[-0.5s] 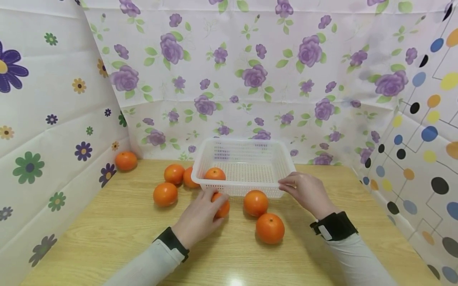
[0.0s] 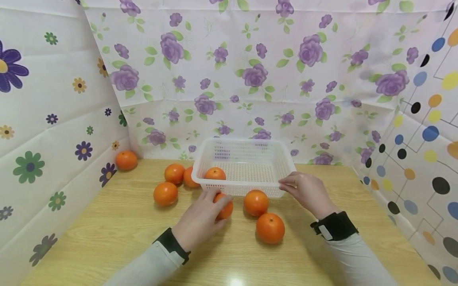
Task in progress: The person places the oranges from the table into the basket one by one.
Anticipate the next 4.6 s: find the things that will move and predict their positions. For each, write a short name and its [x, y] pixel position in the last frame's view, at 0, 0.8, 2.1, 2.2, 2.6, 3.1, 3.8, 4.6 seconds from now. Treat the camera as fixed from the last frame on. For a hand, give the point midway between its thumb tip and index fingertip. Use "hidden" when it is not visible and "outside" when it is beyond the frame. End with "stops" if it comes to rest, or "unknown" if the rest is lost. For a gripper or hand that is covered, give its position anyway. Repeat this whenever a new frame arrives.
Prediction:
orange: [223, 207] [225, 207] [223, 197] [223, 194] [223, 185] [223, 174] [221, 165] [218, 156]
left hand: [227, 208] [230, 209] [228, 198] [228, 196] [228, 187] [227, 177] [226, 168] [222, 159]

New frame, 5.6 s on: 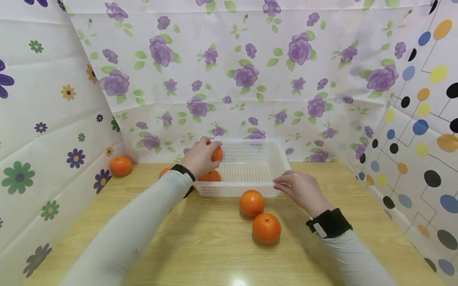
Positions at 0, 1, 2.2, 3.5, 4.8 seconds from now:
orange: [214, 153] [215, 155] [215, 164] [212, 168] [212, 168]
left hand: [218, 153] [218, 153] [218, 164] [221, 162] [221, 156]

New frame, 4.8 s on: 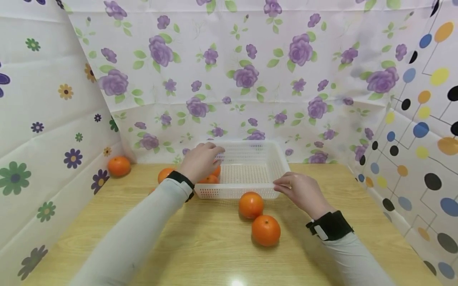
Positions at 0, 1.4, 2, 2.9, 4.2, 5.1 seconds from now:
left hand: [221, 156] [230, 187] [238, 196] [248, 202] [269, 225] [270, 231]

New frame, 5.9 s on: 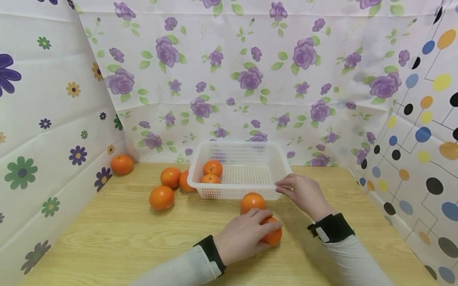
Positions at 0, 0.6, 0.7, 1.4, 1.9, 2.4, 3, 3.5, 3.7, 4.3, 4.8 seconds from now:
orange: [268, 232] [269, 232] [269, 232] [269, 232] [269, 232] [270, 232] [270, 229] [267, 224] [265, 220] [260, 204] [255, 196]

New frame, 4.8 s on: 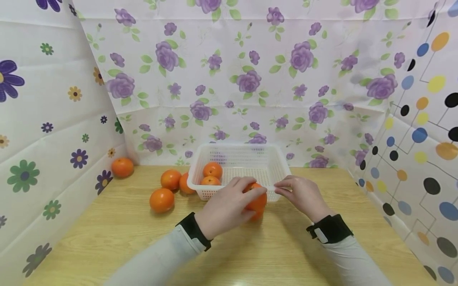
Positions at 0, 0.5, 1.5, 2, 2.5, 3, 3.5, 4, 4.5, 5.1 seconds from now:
orange: [254, 197] [250, 187] [245, 178] [243, 171] [240, 165] [240, 163] [238, 166] [238, 171] [239, 176] [238, 179]
left hand: [257, 201] [252, 191] [248, 181] [246, 174] [242, 168] [242, 165] [241, 166] [240, 170] [241, 175] [240, 178]

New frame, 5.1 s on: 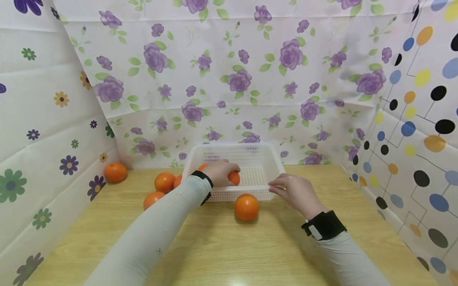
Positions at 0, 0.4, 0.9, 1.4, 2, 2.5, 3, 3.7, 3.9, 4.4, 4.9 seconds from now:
left hand: [234, 178] [232, 179] [230, 179] [230, 181] [232, 182] [233, 176] [230, 169] [234, 175] [235, 178] [236, 187] [238, 194]

